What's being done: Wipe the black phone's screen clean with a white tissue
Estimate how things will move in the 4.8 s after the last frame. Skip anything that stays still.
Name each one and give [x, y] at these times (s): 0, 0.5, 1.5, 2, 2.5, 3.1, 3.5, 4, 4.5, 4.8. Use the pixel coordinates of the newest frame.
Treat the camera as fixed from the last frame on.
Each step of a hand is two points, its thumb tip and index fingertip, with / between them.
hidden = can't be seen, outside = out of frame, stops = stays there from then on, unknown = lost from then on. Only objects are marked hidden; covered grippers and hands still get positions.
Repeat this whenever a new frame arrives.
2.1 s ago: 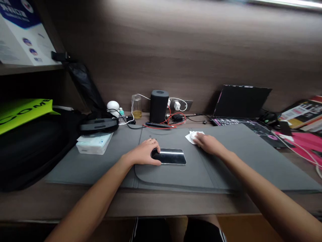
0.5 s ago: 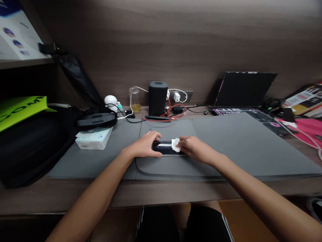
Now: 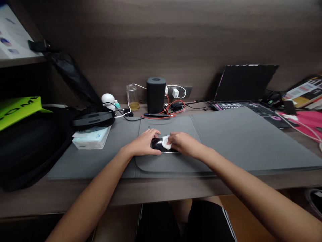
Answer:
white tissue: [166, 142] [159, 143] [153, 144] [178, 142] [157, 143] [170, 145] [159, 143] [178, 142] [155, 144] [178, 142]
right hand: [171, 144]/[168, 147] [166, 145]/[163, 148] [159, 146]/[156, 148] [183, 144]/[182, 149] [163, 145]/[162, 148] [176, 146]/[175, 151] [167, 146]/[166, 150] [183, 145]/[182, 150] [162, 149]/[160, 150] [182, 145]/[182, 150]

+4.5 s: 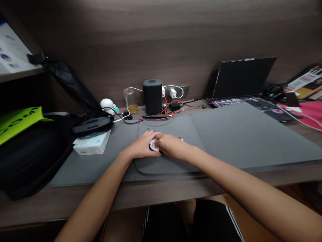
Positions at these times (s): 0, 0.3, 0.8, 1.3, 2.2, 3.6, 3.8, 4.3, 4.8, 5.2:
white tissue: [154, 145] [177, 142] [160, 143] [180, 142] [171, 140] [173, 141] [175, 144] [179, 141] stops
left hand: [159, 155]/[163, 138] [160, 155]/[162, 135] [160, 154]/[163, 135] [160, 154]/[162, 134] [159, 154]/[161, 135] [158, 155]/[157, 141] [160, 154]/[157, 141] [162, 147]/[156, 142] stops
right hand: [162, 149]/[160, 151] [182, 144]/[182, 150] [167, 146]/[166, 150] [185, 144]/[186, 150] [177, 142]/[174, 144] [175, 143]/[173, 143] [175, 145]/[172, 144] [156, 113]/[159, 110] [161, 122]/[160, 113] [160, 122]/[159, 113]

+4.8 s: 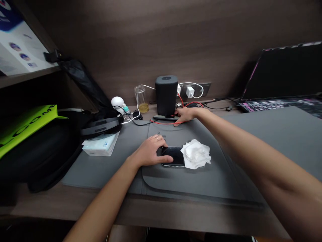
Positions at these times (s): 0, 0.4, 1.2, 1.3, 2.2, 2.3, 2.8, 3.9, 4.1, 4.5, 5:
smartphone playing a video: [166, 119] [166, 118] [172, 122] [172, 123] [173, 122] [173, 122] [174, 121] stops
right hand: [173, 126]/[173, 115] [172, 126]/[172, 115] [180, 129]/[176, 117] [180, 131]/[176, 118] [180, 130]/[178, 113] [180, 129]/[178, 113] [180, 128]/[178, 112] [180, 128]/[178, 114] [179, 127]/[178, 114] [180, 125]/[180, 112] [180, 119]/[187, 109]

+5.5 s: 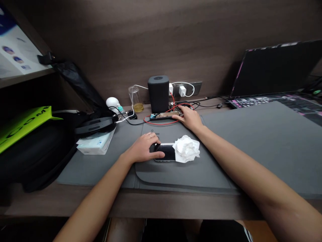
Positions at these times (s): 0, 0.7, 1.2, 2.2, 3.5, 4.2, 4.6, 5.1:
white tissue: [186, 149] [186, 149] [186, 149] [183, 150] [165, 151] [172, 150] [177, 149] [180, 151]
smartphone playing a video: [165, 116] [161, 111] [159, 115] [160, 118] stops
left hand: [166, 156]/[160, 147] [166, 155]/[160, 146] [166, 155]/[160, 146] [164, 164]/[161, 147] [163, 162]/[160, 148] [162, 162]/[160, 148] [163, 162]/[161, 147] [162, 158]/[161, 147]
right hand: [172, 116]/[177, 107] [169, 107]/[175, 107] [167, 113]/[172, 111] [185, 159]/[178, 155] [168, 158]/[164, 157] [176, 153]/[170, 155] [181, 150]/[176, 152] [184, 153]/[180, 152]

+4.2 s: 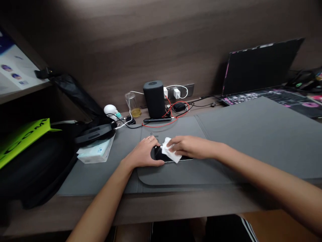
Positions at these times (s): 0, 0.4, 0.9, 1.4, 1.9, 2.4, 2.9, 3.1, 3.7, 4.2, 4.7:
white tissue: [171, 150] [176, 149] [179, 150] [181, 152] [171, 153] [181, 152] [188, 150] [174, 151] [176, 152] [173, 151] [172, 152]
right hand: [175, 152]/[169, 155] [179, 149]/[175, 152] [182, 151]/[178, 151] [186, 153]/[182, 154] [175, 156]/[169, 157] [184, 153]/[185, 157] [188, 150]/[189, 155] [178, 152]/[176, 154] [181, 152]/[177, 154] [179, 152]/[175, 155] [178, 151]/[174, 155]

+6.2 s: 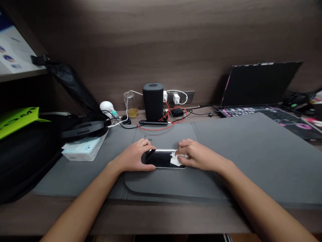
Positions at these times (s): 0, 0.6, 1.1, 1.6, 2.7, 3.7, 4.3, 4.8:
white tissue: [177, 159] [179, 161] [185, 168] [184, 167] [180, 168] [166, 159] [164, 160] [168, 155]
right hand: [178, 159]/[178, 164] [175, 160]/[177, 163] [180, 162]/[182, 166] [179, 162]/[181, 166] [178, 164]/[178, 165] [169, 165]/[163, 159] [169, 162]/[164, 165] [176, 158]/[171, 161]

